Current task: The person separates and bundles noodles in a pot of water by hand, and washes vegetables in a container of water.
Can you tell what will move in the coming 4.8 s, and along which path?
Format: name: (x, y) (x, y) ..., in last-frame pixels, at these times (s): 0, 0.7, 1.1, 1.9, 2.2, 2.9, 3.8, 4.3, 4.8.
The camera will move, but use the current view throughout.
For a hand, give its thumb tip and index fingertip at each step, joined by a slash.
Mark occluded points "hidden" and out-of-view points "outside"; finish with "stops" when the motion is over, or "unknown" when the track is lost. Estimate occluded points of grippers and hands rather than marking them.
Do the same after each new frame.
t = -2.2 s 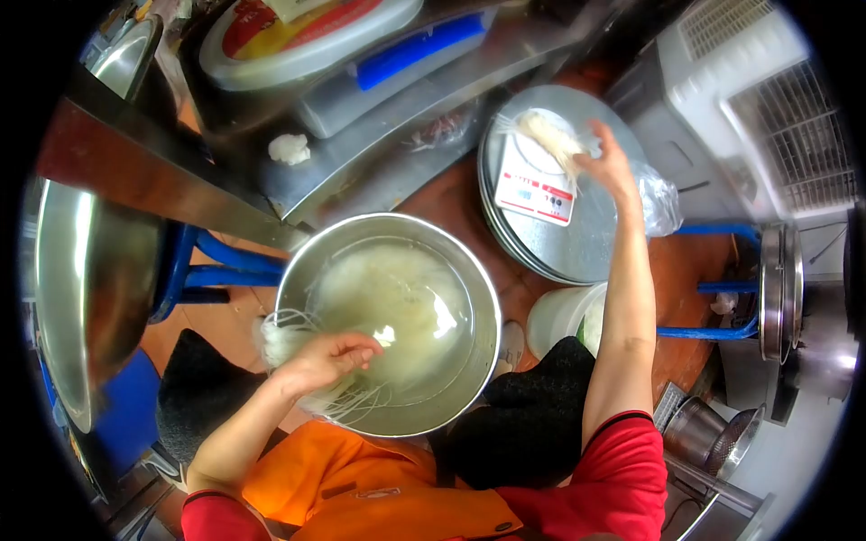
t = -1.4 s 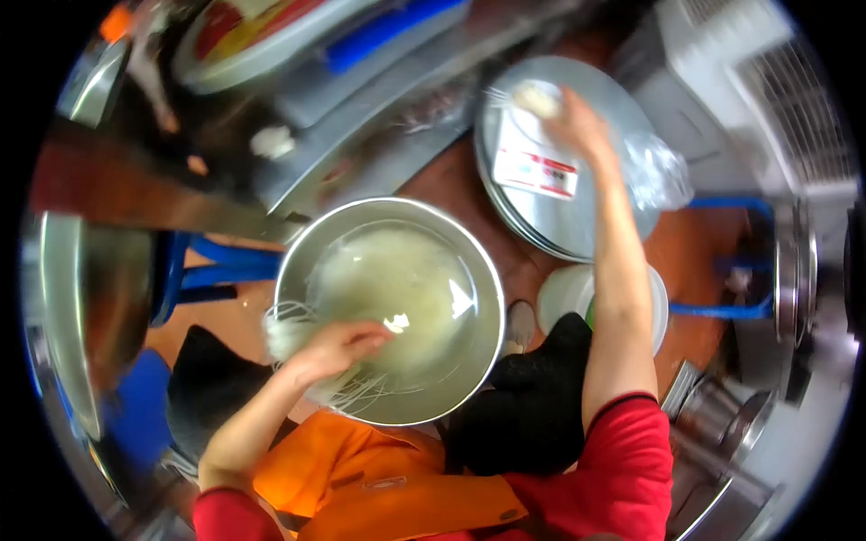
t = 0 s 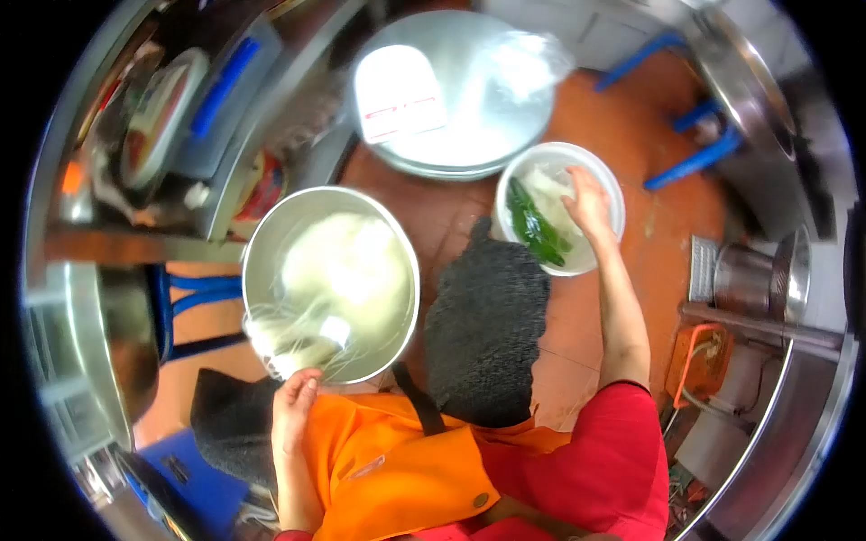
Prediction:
small coiled white noodle bundle: (551, 197) (565, 191) (565, 191) (565, 191) (559, 214) (546, 256) (541, 212) (547, 209) (512, 258)
bunch of long green vegetables: (533, 226) (525, 218) (539, 215) (551, 189) (548, 199) (551, 208) stops
left hand: (316, 382)/(320, 374) (298, 377)/(303, 371) (296, 370)/(302, 365) (302, 369)/(308, 364) (292, 374)/(298, 369) (269, 382)/(274, 380) (288, 372)/(290, 368) (290, 375)/(290, 369) (275, 380)/(271, 370)
right hand: (567, 198)/(571, 171) (528, 248)/(543, 212) (551, 244)/(548, 206) (578, 201)/(574, 188) (571, 214)/(565, 185) (562, 256)/(560, 254) (538, 239)/(532, 237) (532, 239)/(533, 241) (529, 237)/(536, 245)

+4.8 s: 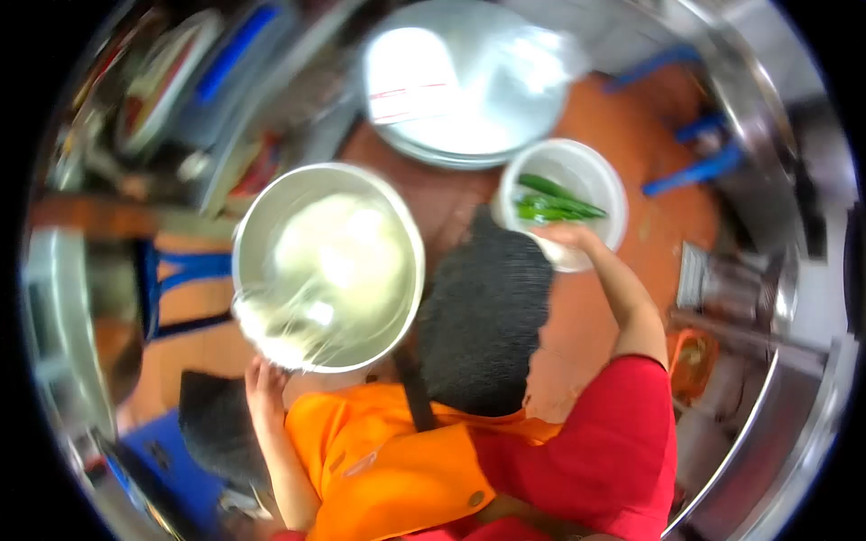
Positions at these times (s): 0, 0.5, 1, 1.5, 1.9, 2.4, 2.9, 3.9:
long white noodle bundle: (279, 329) (281, 323) (277, 326) (243, 354) (228, 363) (224, 368) (226, 362) (223, 358)
left hand: (264, 363)/(261, 353) (271, 341)/(293, 322) (249, 344)/(268, 316) (221, 357)/(237, 332) (216, 369)/(232, 344) (233, 375)/(225, 357) (235, 371)/(224, 357) (227, 375)/(220, 357)
right hand: (532, 230)/(536, 238) (567, 221)/(562, 218) (263, 336)/(261, 326) (254, 353)/(248, 351) (229, 366)/(235, 356) (237, 363)/(238, 358) (239, 368)/(239, 349) (231, 349)/(232, 341)

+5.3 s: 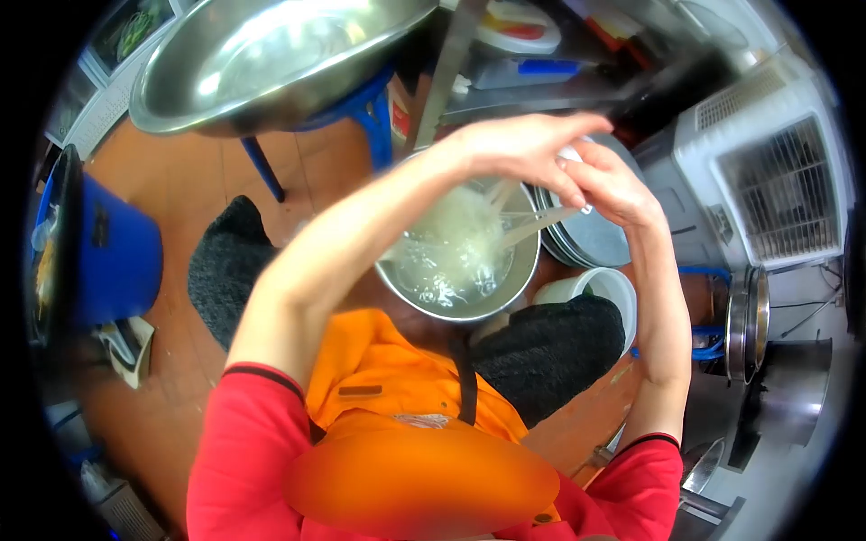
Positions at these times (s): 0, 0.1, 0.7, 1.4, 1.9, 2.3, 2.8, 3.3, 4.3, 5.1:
long white noodle bundle: (568, 160) (562, 162) (516, 173) (494, 178) (489, 191) (486, 142) (519, 135) (485, 170) (535, 149) (497, 192)
left hand: (578, 202)/(601, 129) (557, 200)/(577, 148) (511, 190)/(509, 179) (448, 238)/(452, 224) (490, 220)/(506, 173) (473, 115)/(465, 129) (470, 150)/(461, 161) (472, 175)/(479, 169) (504, 173)/(512, 173) (490, 177)/(485, 179)
right hand: (556, 155)/(545, 154) (559, 174)/(549, 169) (498, 214)/(485, 196) (520, 180)/(514, 181) (484, 193)/(483, 195) (504, 186)/(494, 196) (587, 139)/(581, 150) (504, 164)/(492, 175) (566, 136)/(528, 130) (492, 189)/(475, 187)

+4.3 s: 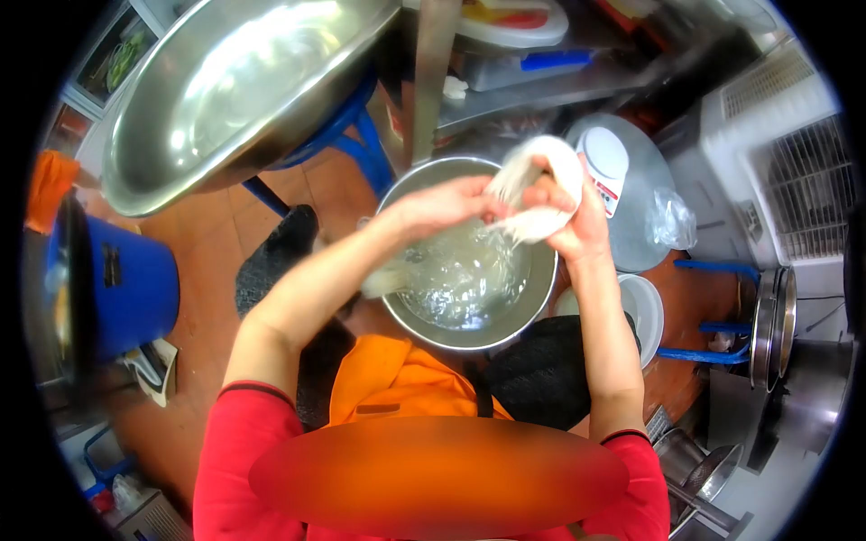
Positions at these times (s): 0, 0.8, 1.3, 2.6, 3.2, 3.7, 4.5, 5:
long white noodle bundle: (544, 173) (501, 226) (504, 233) (558, 159) (582, 171) (547, 172) (537, 183) (546, 199)
left hand: (509, 205)/(519, 199) (491, 210)/(488, 208) (487, 234)/(508, 138) (515, 190)/(512, 116) (439, 238)/(426, 234) (403, 272)/(395, 264) (403, 266)/(397, 263) (398, 264)/(397, 258)
right hand: (582, 154)/(534, 152) (493, 229)/(476, 221) (511, 218)/(500, 223) (545, 169)/(539, 157) (573, 183)/(565, 176) (554, 216)/(543, 187) (546, 223)/(527, 184) (533, 215)/(525, 204)

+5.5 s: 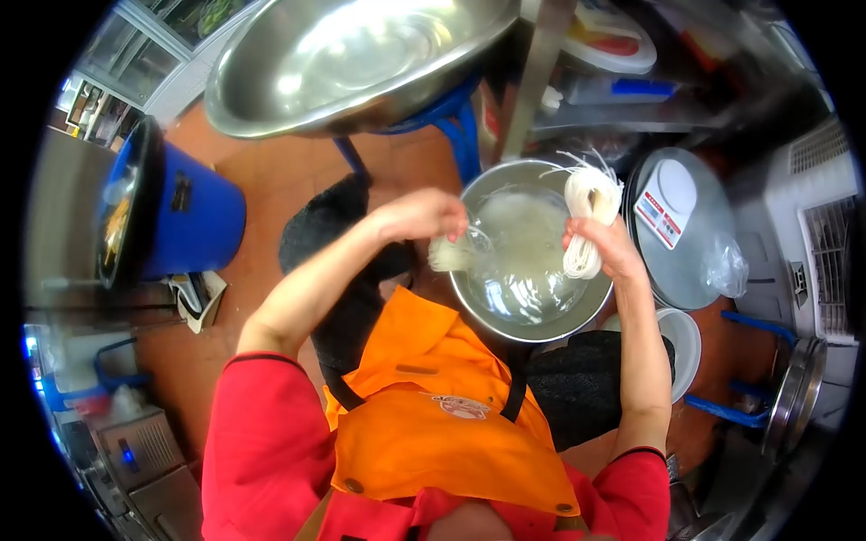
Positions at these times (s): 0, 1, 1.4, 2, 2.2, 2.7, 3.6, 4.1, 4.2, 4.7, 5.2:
long white noodle bundle: (590, 214) (585, 211) (589, 204) (549, 248) (602, 203) (602, 214) (595, 183) (583, 208) (557, 235) (574, 209) (615, 210)
left hand: (463, 226)/(460, 233) (552, 230)/(550, 225) (561, 213)/(559, 220) (577, 227)/(570, 231) (578, 235)/(571, 239) (582, 203)/(592, 203) (581, 234)/(576, 234) (576, 225)/(576, 221) (567, 224)/(565, 218) (556, 201)/(565, 199) (479, 244)/(479, 239)
right hand: (574, 224)/(568, 211) (587, 234)/(583, 207) (592, 225)/(592, 204) (565, 269)/(571, 253) (599, 222)/(605, 207) (589, 229)/(585, 208) (601, 213)/(610, 191) (593, 230)/(597, 211) (577, 248)/(574, 233) (593, 240)/(584, 203) (620, 232)/(612, 200)

